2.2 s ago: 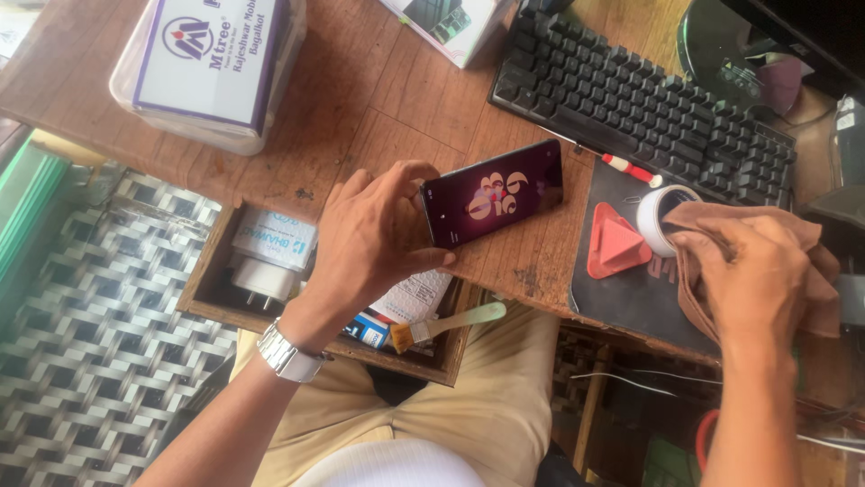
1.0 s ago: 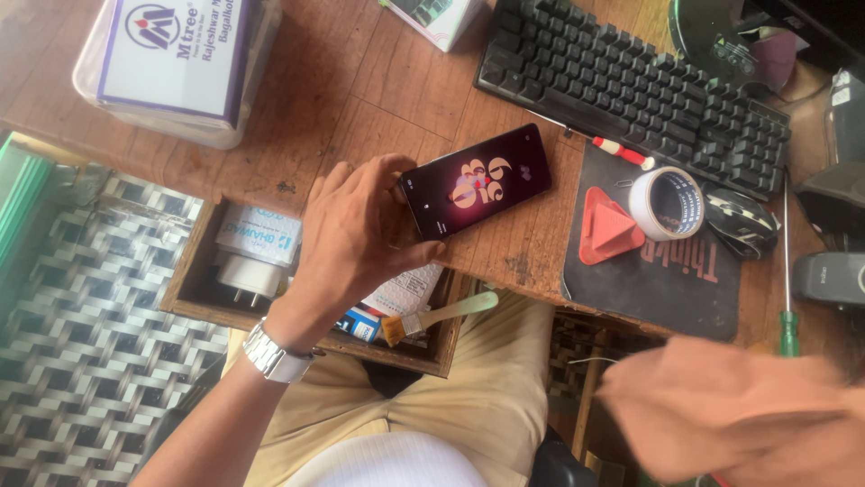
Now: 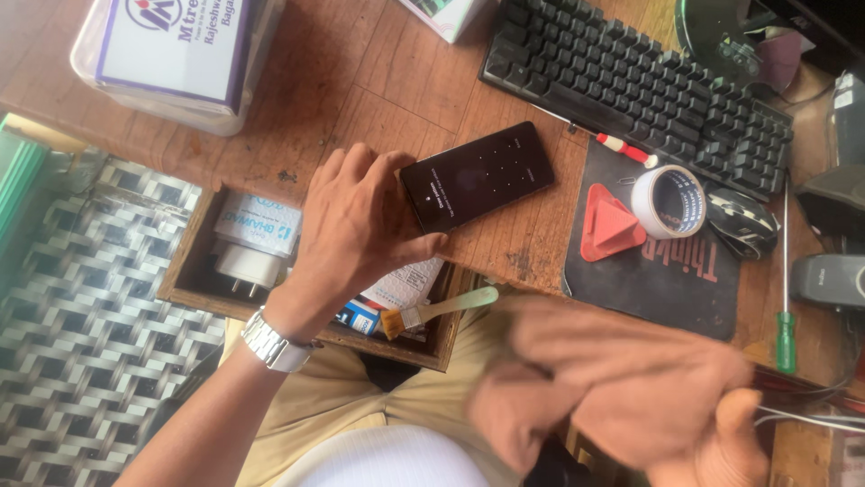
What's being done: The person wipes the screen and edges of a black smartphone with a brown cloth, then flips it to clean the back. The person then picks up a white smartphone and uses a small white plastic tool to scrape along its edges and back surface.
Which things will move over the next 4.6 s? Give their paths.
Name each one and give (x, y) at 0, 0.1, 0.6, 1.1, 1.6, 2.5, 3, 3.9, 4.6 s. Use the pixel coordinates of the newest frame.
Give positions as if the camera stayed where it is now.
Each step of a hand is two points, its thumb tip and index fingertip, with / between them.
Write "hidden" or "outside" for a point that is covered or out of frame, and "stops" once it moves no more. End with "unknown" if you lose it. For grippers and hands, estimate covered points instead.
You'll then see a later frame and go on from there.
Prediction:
brown cloth: (601, 379) (608, 355) (523, 326) (522, 325) (511, 339) (511, 333) (510, 334) (492, 338) (499, 346)
left hand: (441, 250)/(406, 161) (440, 249)/(406, 160) (444, 250)/(409, 162) (444, 250)/(407, 161) (445, 249)/(409, 159) (445, 251)/(412, 165) (442, 247)/(413, 165) (438, 240)/(411, 165) (438, 211)/(410, 171)
right hand: (753, 388)/(571, 379) (737, 362)/(589, 333) (501, 249)/(504, 214) (520, 229)/(513, 206) (493, 251)/(483, 220) (484, 265)/(467, 237) (490, 263)/(473, 234) (481, 266)/(462, 241) (479, 264)/(462, 241)

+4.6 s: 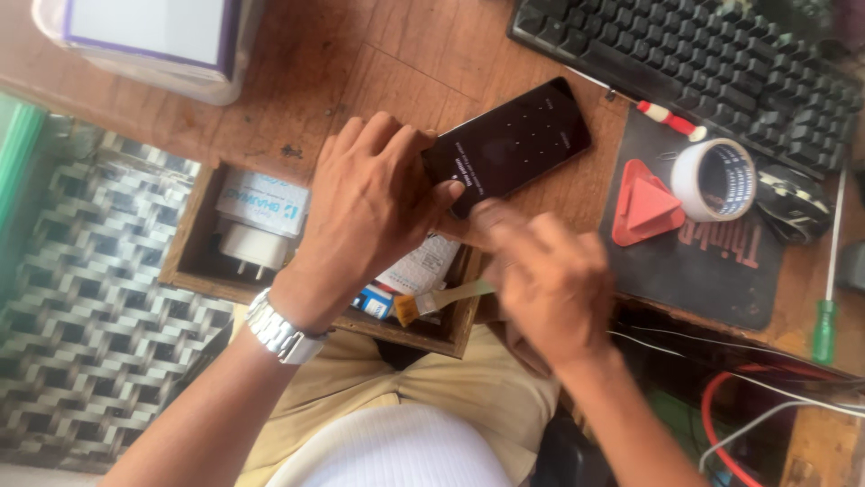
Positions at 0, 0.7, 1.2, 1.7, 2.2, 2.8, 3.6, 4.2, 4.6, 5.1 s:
brown cloth: (516, 331) (481, 280) (513, 318) (507, 315) (481, 286) (501, 304) (522, 319) (496, 296) (529, 305) (518, 312)
left hand: (455, 188)/(425, 143) (457, 185)/(424, 146) (455, 185)/(425, 141) (453, 187)/(423, 141) (456, 189)/(425, 144) (461, 232)/(434, 122) (473, 224)/(431, 133) (477, 233)/(431, 126) (472, 229)/(433, 132) (472, 226)/(429, 128)
right hand: (497, 245)/(480, 220) (491, 244)/(478, 222) (496, 236)/(489, 221) (498, 240)/(483, 219) (485, 257)/(464, 236) (490, 241)/(486, 215) (515, 214)/(510, 191) (501, 230)/(489, 198) (525, 212)/(509, 189) (522, 226)/(507, 195)

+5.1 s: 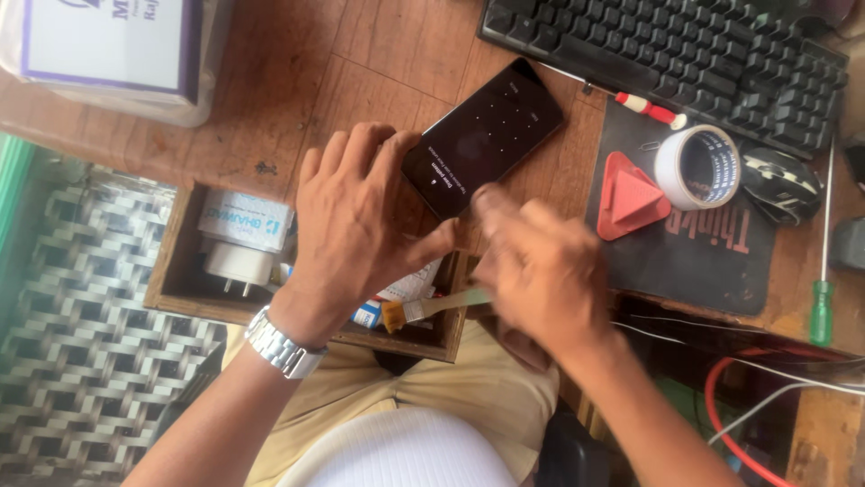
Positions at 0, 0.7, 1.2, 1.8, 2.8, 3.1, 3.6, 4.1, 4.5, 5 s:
brown cloth: (511, 311) (530, 280) (513, 291) (537, 271) (519, 278) (517, 277) (530, 266) (513, 267) (549, 249) (521, 268)
left hand: (459, 229)/(409, 133) (452, 225)/(412, 136) (451, 223)/(410, 132) (450, 225)/(412, 136) (451, 225)/(412, 136) (452, 228)/(412, 137) (447, 226)/(410, 141) (447, 229)/(403, 139) (432, 227)/(403, 140) (436, 226)/(403, 142)
right hand: (510, 224)/(493, 195) (538, 170)/(533, 143) (519, 186)/(517, 169) (559, 144)/(561, 131) (537, 164)/(534, 146) (540, 168)/(536, 153) (542, 155)/(544, 143) (535, 163)/(531, 152) (595, 141)/(594, 116) (533, 179)/(529, 151)

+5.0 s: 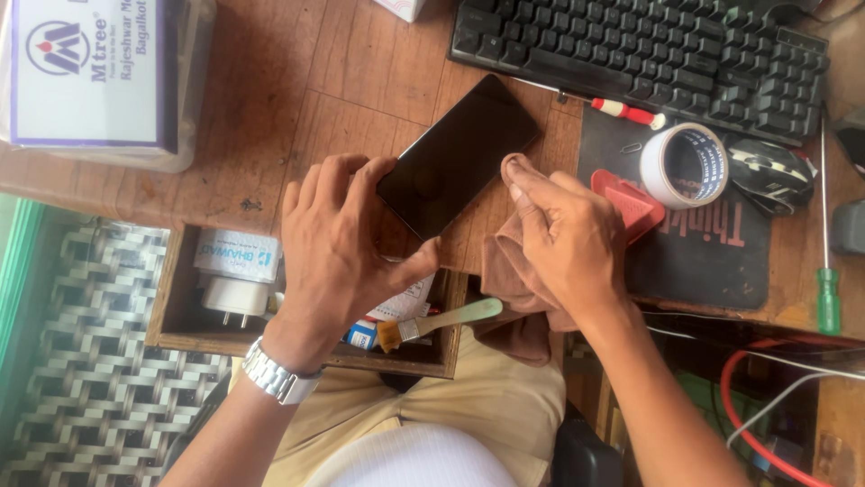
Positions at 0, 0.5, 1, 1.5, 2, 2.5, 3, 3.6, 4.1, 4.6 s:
brown cloth: (518, 277) (525, 273) (506, 287) (515, 277) (502, 290) (506, 285) (505, 285) (493, 299) (515, 272) (502, 287)
right hand: (522, 188)/(516, 161) (525, 181)/(516, 159) (508, 203)/(494, 186) (515, 199)/(502, 180) (492, 214)/(478, 188) (503, 210)/(486, 180) (508, 216)/(485, 184) (484, 238)/(463, 210) (524, 186)/(511, 155) (499, 210)/(487, 177)

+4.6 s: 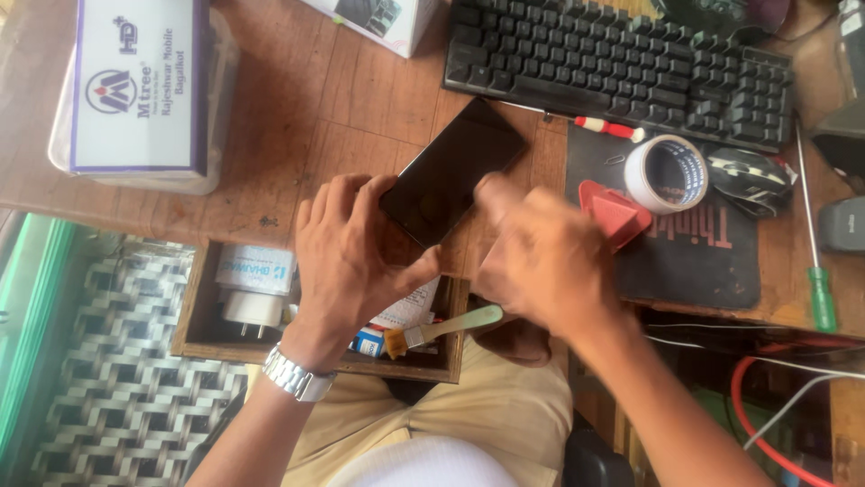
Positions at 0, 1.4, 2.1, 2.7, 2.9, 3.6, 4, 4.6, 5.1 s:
black smartphone: (451, 172) (453, 173) (451, 172) (451, 172) (451, 172) (467, 165) (490, 165) (488, 169) (484, 176)
brown cloth: (503, 295) (503, 286) (525, 278) (538, 268) (543, 265) (521, 275) (452, 280) (467, 270) (525, 256)
left hand: (429, 253)/(389, 180) (426, 254)/(388, 181) (429, 253)/(388, 181) (429, 253)/(386, 180) (426, 250)/(387, 174) (419, 233)/(402, 167) (434, 218)/(423, 200) (442, 220)/(423, 205) (446, 223)/(425, 211)
right hand: (497, 222)/(484, 192) (503, 218)/(487, 198) (522, 195)/(507, 166) (536, 186)/(529, 163) (554, 177)/(556, 145) (535, 196)/(548, 143) (447, 223)/(430, 183) (489, 218)/(478, 169) (549, 148)/(550, 106)

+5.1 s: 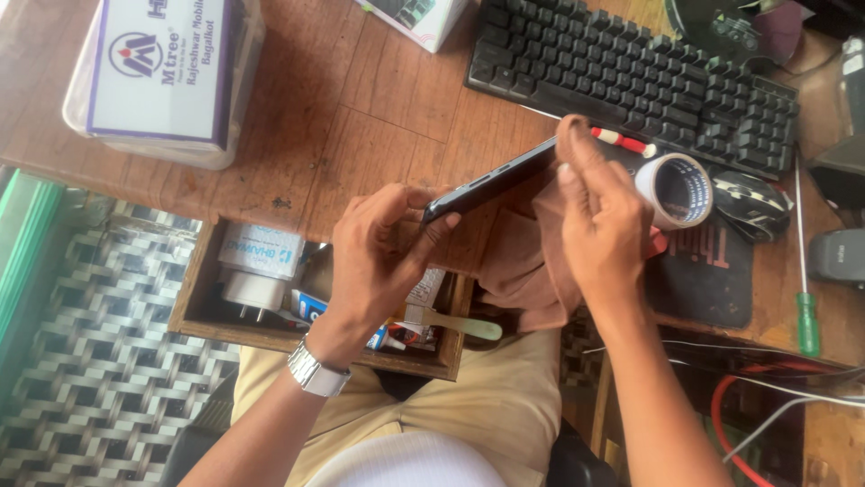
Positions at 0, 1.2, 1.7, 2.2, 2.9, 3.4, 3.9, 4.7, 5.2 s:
black smartphone: (496, 177) (487, 185) (470, 183) (458, 174) (478, 181) (470, 178) (471, 189) (502, 180) (463, 204)
brown cloth: (530, 260) (522, 259) (532, 249) (526, 255) (437, 271) (642, 253) (699, 370) (517, 231) (529, 279)
left hand: (455, 221)/(435, 207) (449, 224)/(432, 206) (417, 201)/(408, 188) (376, 153)/(383, 143) (358, 149)/(404, 155) (351, 140)/(408, 150) (416, 146)/(418, 157) (337, 138)/(437, 181) (368, 140)/(439, 168)
right hand: (562, 155)/(569, 114) (555, 166)/(565, 120) (562, 167)/(568, 119) (530, 226)/(571, 157) (433, 263)/(424, 218) (738, 210)/(713, 173) (795, 412)/(737, 314) (424, 213)/(428, 189) (530, 188)/(534, 185)

